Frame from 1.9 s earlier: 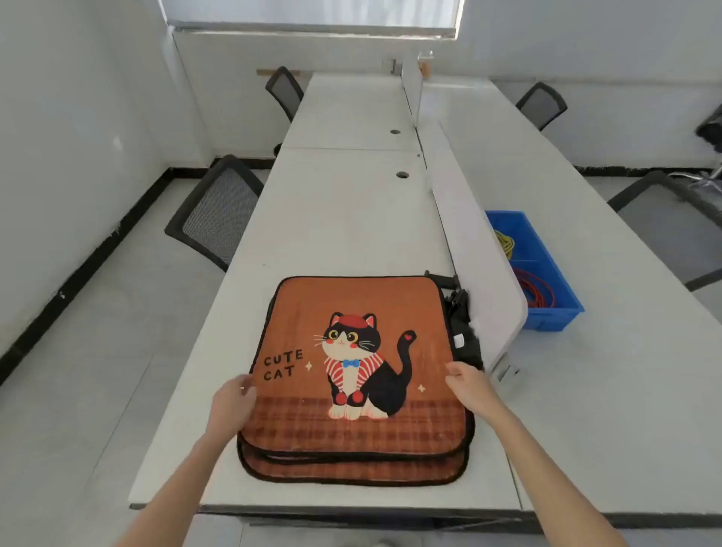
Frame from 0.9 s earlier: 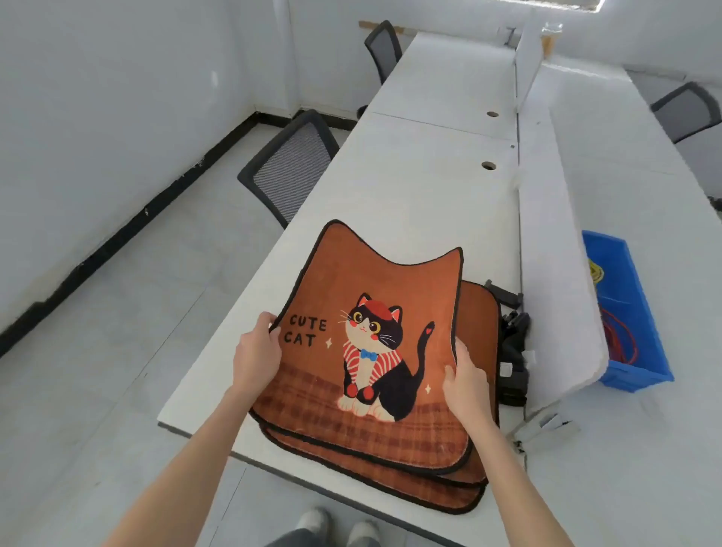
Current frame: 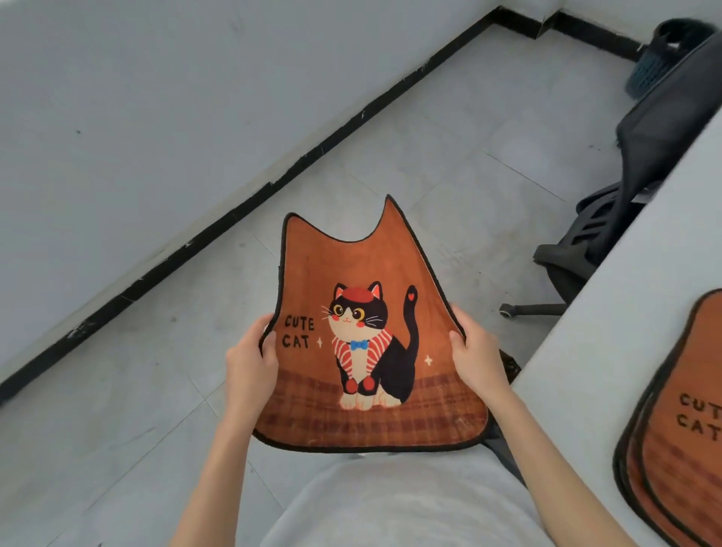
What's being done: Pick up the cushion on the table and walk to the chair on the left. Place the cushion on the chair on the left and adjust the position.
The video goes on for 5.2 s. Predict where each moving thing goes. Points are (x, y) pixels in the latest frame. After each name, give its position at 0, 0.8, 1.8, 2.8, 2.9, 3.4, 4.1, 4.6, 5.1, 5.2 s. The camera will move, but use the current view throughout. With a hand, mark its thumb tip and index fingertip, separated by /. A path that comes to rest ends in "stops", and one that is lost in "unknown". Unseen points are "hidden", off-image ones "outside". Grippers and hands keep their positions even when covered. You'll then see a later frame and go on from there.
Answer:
orange cat-print cushion: (361, 342) (376, 69) outside outside outside outside outside stops
left hand: (272, 328)/(276, 312) (330, 25)/(333, 23) outside outside outside outside outside outside outside outside
right hand: (450, 326)/(442, 300) (431, 53)/(433, 43) outside outside outside outside outside outside outside outside

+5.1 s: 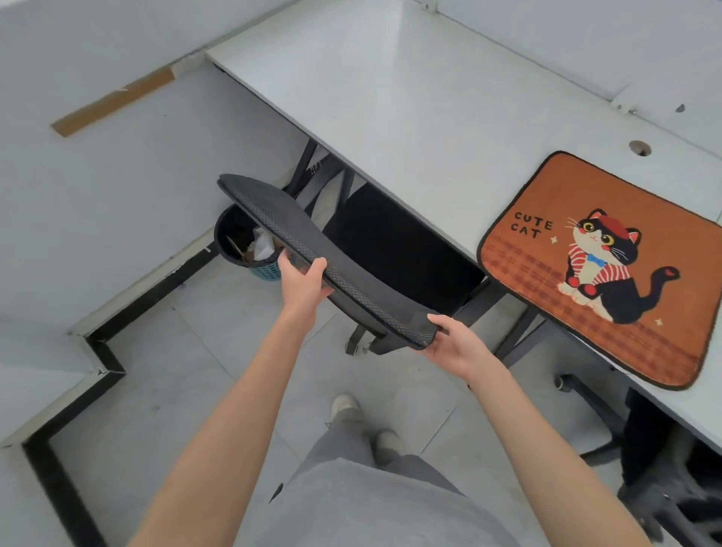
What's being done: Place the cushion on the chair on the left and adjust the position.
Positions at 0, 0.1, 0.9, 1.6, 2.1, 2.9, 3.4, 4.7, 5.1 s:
orange cat-print cushion: (601, 263) (601, 263) (601, 263) (601, 263) (601, 263) (597, 261) (584, 235) (337, 298) (336, 298)
black mesh office chair: (355, 265) (354, 278) (328, 344) (279, 350) (304, 332) stops
left hand: (324, 262)/(299, 248) (317, 279)/(275, 258) (241, 364)/(192, 330) (165, 383)/(116, 351) (353, 326)/(360, 306) (528, 230)/(511, 219) (512, 199)/(509, 201) (369, 337)/(370, 339) (362, 352)/(354, 355)
right hand: (422, 318)/(418, 316) (417, 338)/(420, 329) (358, 433)/(362, 430) (295, 445)/(294, 437) (464, 397)/(455, 385) (692, 304)/(718, 306) (691, 216)/(684, 209) (364, 309)/(350, 298) (400, 319)/(380, 317)

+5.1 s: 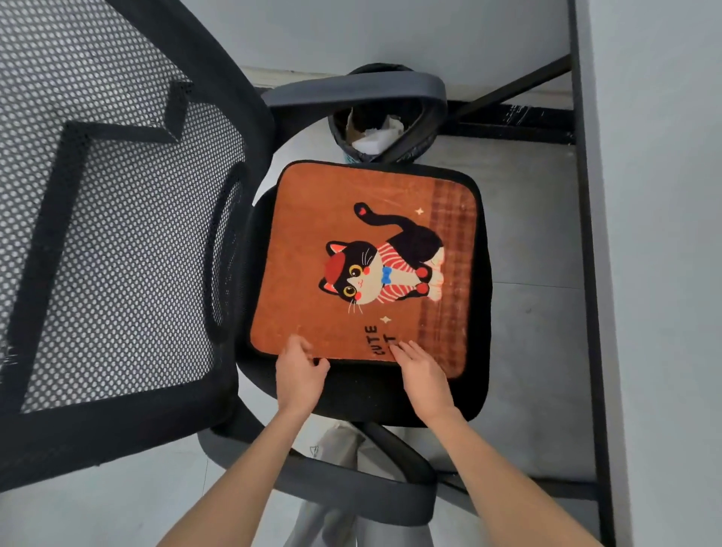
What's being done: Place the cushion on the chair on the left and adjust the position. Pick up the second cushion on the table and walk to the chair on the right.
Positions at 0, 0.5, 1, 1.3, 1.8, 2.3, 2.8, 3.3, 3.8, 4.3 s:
orange cat-print cushion: (369, 267) (370, 289) outside stops
left hand: (323, 359)/(314, 351) (329, 389)/(324, 388) (339, 415)/(361, 403) outside outside unknown
right hand: (409, 368)/(393, 340) (408, 402)/(400, 369) (473, 427)/(450, 406) outside outside outside unknown

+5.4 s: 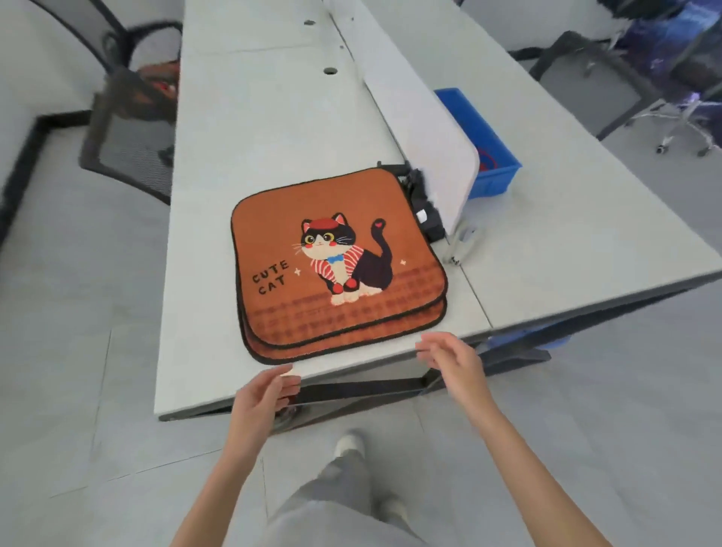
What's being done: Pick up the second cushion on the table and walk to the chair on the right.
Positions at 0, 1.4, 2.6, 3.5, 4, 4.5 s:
orange cat-print cushion with white tag: (335, 255) (340, 234) (205, 323) outside outside outside
left hand: (277, 378)/(294, 368) (248, 279)/(236, 281) (105, 358)/(125, 356) outside outside outside
right hand: (430, 347)/(416, 343) (423, 214)/(415, 196) (228, 262)/(221, 256) outside outside outside

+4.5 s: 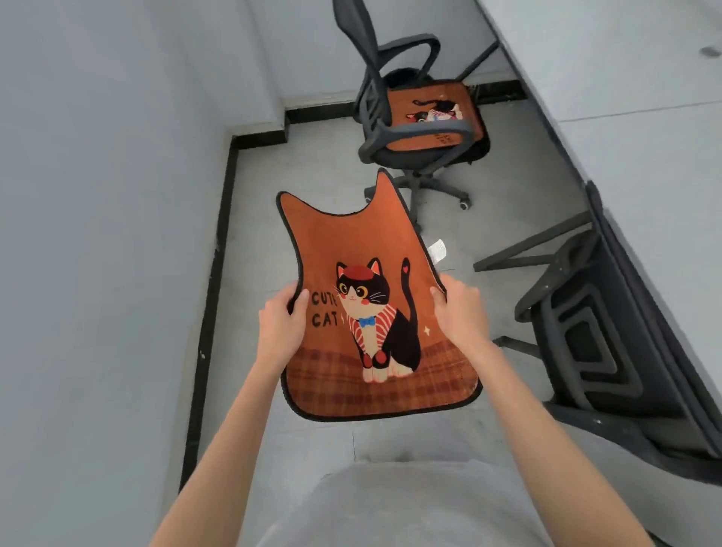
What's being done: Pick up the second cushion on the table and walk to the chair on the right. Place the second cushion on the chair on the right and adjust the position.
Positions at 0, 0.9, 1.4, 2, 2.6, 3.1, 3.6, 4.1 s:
orange cat-print cushion with white tag: (370, 315) (567, 98) (679, 110) (654, 153) (665, 150) stops
black mesh office chair: (604, 344) (604, 344) (604, 344) (604, 344) (604, 344) (621, 373) (589, 368) (509, 354)
left hand: (305, 287)/(315, 291) (558, 10)/(569, 13) outside/(692, 11) (621, 77)/(638, 64) (669, 157)/(677, 170) (595, 231)/(606, 246) (554, 234)/(595, 260) (467, 241)/(493, 280)
right hand: (433, 284)/(430, 277) (623, 74)/(631, 75) outside (709, 177)/outside (655, 217)/(667, 228) (644, 276)/(639, 270) (597, 295)/(596, 293) (499, 320)/(498, 308)

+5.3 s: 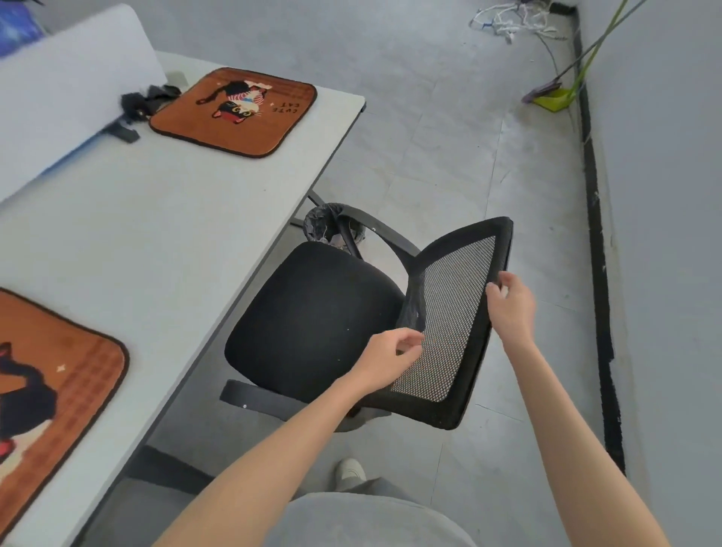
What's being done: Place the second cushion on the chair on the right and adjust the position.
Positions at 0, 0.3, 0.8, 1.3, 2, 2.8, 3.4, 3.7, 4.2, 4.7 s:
orange cat-print cushion with white tag: (28, 400) (28, 400) outside (35, 428) (270, 310) (333, 314) (334, 323) (321, 329) (321, 324) (331, 323)
left hand: (422, 345)/(423, 333) (223, 364)/(233, 352) outside outside (141, 275)/(149, 270) (309, 301)/(311, 293) (295, 348)/(290, 352) (262, 336)/(252, 335) (263, 323)/(258, 315) (288, 322)/(282, 299)
right hand: (489, 285)/(497, 274) (315, 295)/(306, 286) (38, 362)/(54, 341) (39, 337)/(66, 319) (319, 277)/(322, 262) (357, 339)/(367, 341) (353, 309)/(358, 302) (363, 298)/(372, 287) (377, 292)/(382, 296) (374, 345)/(397, 341)

